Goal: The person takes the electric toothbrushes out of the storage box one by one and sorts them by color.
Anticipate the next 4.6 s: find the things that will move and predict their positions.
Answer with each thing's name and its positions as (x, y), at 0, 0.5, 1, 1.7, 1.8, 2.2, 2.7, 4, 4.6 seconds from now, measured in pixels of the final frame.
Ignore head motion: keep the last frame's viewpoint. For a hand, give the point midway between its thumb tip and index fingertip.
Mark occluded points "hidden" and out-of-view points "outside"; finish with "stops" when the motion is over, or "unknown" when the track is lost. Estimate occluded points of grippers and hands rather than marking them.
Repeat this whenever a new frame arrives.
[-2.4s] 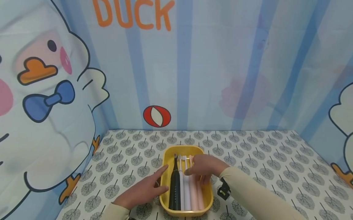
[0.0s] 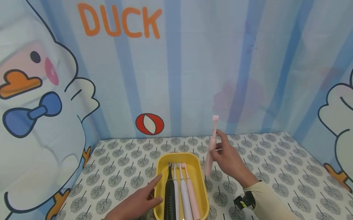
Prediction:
right hand: (209, 138) (211, 140) (211, 144) (211, 146) (211, 146) (211, 148) (212, 148) (219, 144) (198, 145)

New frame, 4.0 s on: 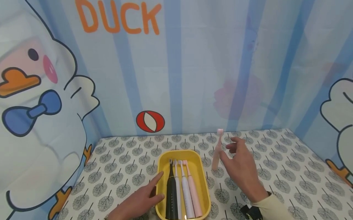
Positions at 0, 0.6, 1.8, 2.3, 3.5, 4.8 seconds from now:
black electric toothbrush: (172, 191) (172, 191) (172, 191) (172, 195) (177, 192) (202, 162)
right hand: (220, 141) (200, 143) (171, 173) (170, 184) (171, 176) (200, 148)

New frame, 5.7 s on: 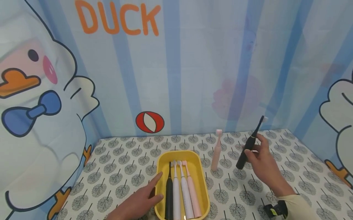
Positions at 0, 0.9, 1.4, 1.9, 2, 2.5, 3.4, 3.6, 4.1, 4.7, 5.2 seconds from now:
black electric toothbrush: (249, 145) (263, 151) (267, 153) stops
right hand: (244, 138) (258, 143) (263, 146) (262, 148) (262, 148) (262, 148) (271, 148) (262, 147) (226, 147) (199, 145) (186, 145)

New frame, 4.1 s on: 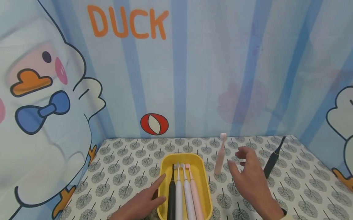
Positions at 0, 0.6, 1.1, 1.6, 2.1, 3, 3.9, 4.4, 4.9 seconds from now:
pink electric toothbrush: (195, 194) (195, 194) (195, 194) (195, 194) (195, 194) (195, 194) (195, 199) (192, 192) (191, 180)
right hand: (230, 150) (203, 147) (190, 148) (185, 152) (184, 159) unknown

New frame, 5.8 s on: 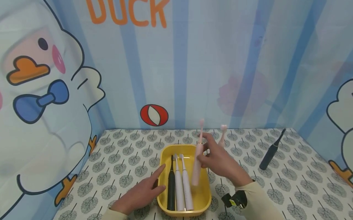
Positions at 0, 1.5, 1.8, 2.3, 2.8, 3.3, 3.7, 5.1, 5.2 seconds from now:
pink electric toothbrush: (198, 158) (226, 150) (226, 153) (223, 155) stops
right hand: (196, 142) (222, 141) (222, 143) (219, 146) (218, 147) (217, 149) (218, 149) (225, 144) (224, 142)

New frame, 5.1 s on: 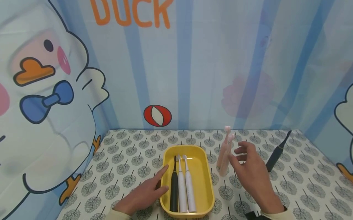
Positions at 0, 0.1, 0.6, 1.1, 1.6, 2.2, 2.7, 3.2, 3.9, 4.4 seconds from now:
right hand: (229, 145) (228, 143) (209, 141) (191, 143) (178, 148) (174, 156) (172, 163) (174, 166) (172, 180) (170, 184)

